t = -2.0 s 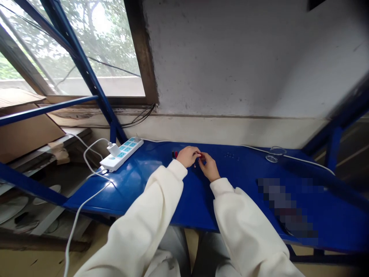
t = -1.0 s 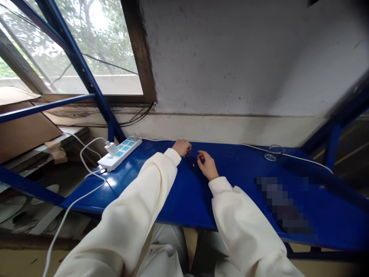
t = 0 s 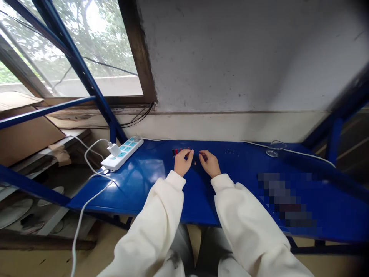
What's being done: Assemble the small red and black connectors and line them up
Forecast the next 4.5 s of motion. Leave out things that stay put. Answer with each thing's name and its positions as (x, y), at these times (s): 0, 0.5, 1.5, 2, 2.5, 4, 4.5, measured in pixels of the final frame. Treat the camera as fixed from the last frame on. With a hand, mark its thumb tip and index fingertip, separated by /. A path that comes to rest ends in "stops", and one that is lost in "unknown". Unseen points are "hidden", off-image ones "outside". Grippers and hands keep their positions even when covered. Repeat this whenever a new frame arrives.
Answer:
red connector: (189, 150) (189, 151) (189, 151) (189, 151) hidden (198, 154) (194, 152)
left hand: (193, 151)/(194, 154) (196, 158)/(197, 164) (197, 159)/(197, 164) (195, 158)/(195, 164) (193, 154)/(189, 144) (195, 152)/(195, 155) (189, 149)/(190, 155)

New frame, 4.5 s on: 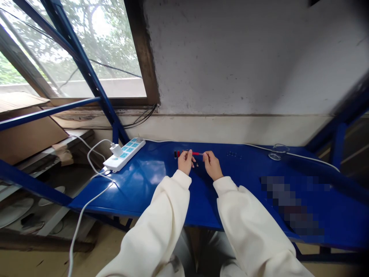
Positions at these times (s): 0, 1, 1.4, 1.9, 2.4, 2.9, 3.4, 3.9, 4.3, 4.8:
red connector: (197, 154) (197, 156) (196, 158) (208, 153) (212, 149) stops
black connector: (187, 153) (187, 153) (187, 153) (187, 153) (187, 153) (187, 153) hidden hidden hidden (200, 156)
left hand: (192, 150)/(192, 156) (196, 153)/(196, 157) (195, 153)/(196, 154) (194, 156)/(197, 158) (198, 160)/(200, 160) (199, 161)/(202, 161) (193, 161)/(188, 149) (192, 159)/(186, 147) (190, 156)/(188, 149) (196, 155)/(197, 154)
right hand: (205, 155)/(203, 157) (198, 158)/(198, 159) (196, 161)/(195, 161) (206, 154)/(208, 156) (211, 150)/(212, 151) (213, 152)/(214, 151) (213, 153)/(214, 153) (202, 157)/(203, 159) (198, 162)/(197, 165) (206, 154)/(205, 162)

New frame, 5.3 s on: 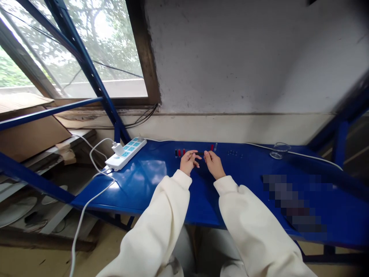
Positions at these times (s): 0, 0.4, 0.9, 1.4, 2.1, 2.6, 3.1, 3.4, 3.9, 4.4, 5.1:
black connector: (201, 155) (200, 155) (199, 153) (200, 154) (198, 159) (214, 151) stops
left hand: (197, 153)/(197, 152) (196, 152)/(196, 152) (196, 152)/(194, 151) (199, 153)/(196, 155) (198, 154)/(199, 157) (201, 163)/(203, 163) (203, 164)/(206, 164) (203, 164)/(206, 164) (203, 164)/(205, 164) (199, 162)/(200, 156) (187, 157)/(182, 146)
right hand: (206, 153)/(205, 159) (206, 153)/(205, 157) (205, 154)/(204, 153) (203, 155)/(202, 154) (198, 163)/(198, 163) (214, 155)/(216, 155) (213, 152)/(214, 153) (212, 152)/(213, 153) (216, 153)/(216, 152) (215, 153)/(216, 154) (216, 155)/(219, 153)

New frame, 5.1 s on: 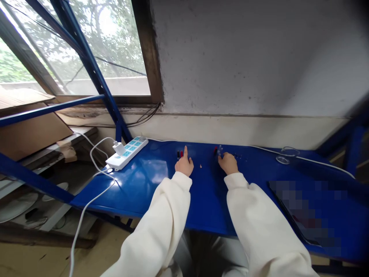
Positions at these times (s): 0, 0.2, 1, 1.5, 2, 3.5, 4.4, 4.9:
red connector: hidden hidden (203, 157) (202, 157) (197, 154) (215, 159) (216, 154) (216, 155)
left hand: (190, 159)/(184, 147) (190, 158)/(186, 147) (202, 157)/(201, 155) (199, 154)/(199, 154) (193, 151)/(193, 156) (200, 160)/(201, 160) (203, 163)/(205, 163) (203, 163)/(205, 163)
right hand: (220, 157)/(222, 156) (218, 158)/(220, 157) (211, 155)/(209, 164) (209, 156)/(206, 160) (214, 153)/(210, 159) (213, 161)/(214, 161) (216, 157)/(217, 158) (219, 159)/(219, 158)

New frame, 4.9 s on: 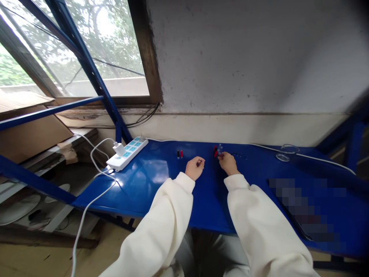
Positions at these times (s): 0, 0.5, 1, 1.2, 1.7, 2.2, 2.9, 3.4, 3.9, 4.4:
red connector: (182, 154) (182, 154) (188, 155) (191, 155) (197, 156) (202, 157) (197, 155) (196, 155) (202, 158) (213, 157)
left hand: (203, 162)/(205, 162) (193, 160)/(188, 150) (188, 159)/(179, 148) (187, 158)/(181, 148) (193, 155)/(195, 154) (199, 154)/(200, 155) (199, 154)/(197, 155) (199, 154)/(197, 155) (205, 158)/(203, 159) (214, 160)/(213, 159)
right hand: (219, 158)/(219, 157) (218, 156)/(221, 158) (219, 159)/(223, 160) (218, 159)/(222, 163) (210, 155)/(211, 161) (207, 156)/(206, 162) (207, 162)/(207, 161) (216, 162)/(217, 160) (219, 161)/(221, 161) (219, 160)/(220, 161)

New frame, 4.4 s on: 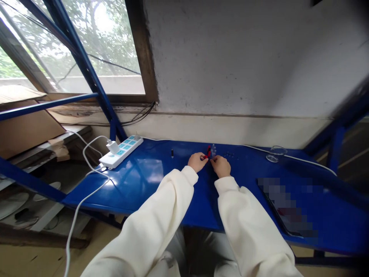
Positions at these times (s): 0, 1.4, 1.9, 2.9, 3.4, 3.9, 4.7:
black connector: (172, 153) (172, 153) (175, 154) (194, 157) (195, 156) (194, 156) (193, 154)
left hand: (207, 159)/(207, 159) (178, 152)/(162, 149) (182, 150)/(178, 152) (193, 153)/(194, 153) (193, 153)/(193, 152) (192, 152)/(191, 157) (189, 151)/(190, 154)
right hand: (212, 160)/(213, 161) (208, 163)/(212, 166) (197, 160)/(201, 168) (199, 157)/(197, 164) (200, 156)/(198, 159) (200, 157)/(197, 159) (197, 159)/(197, 152)

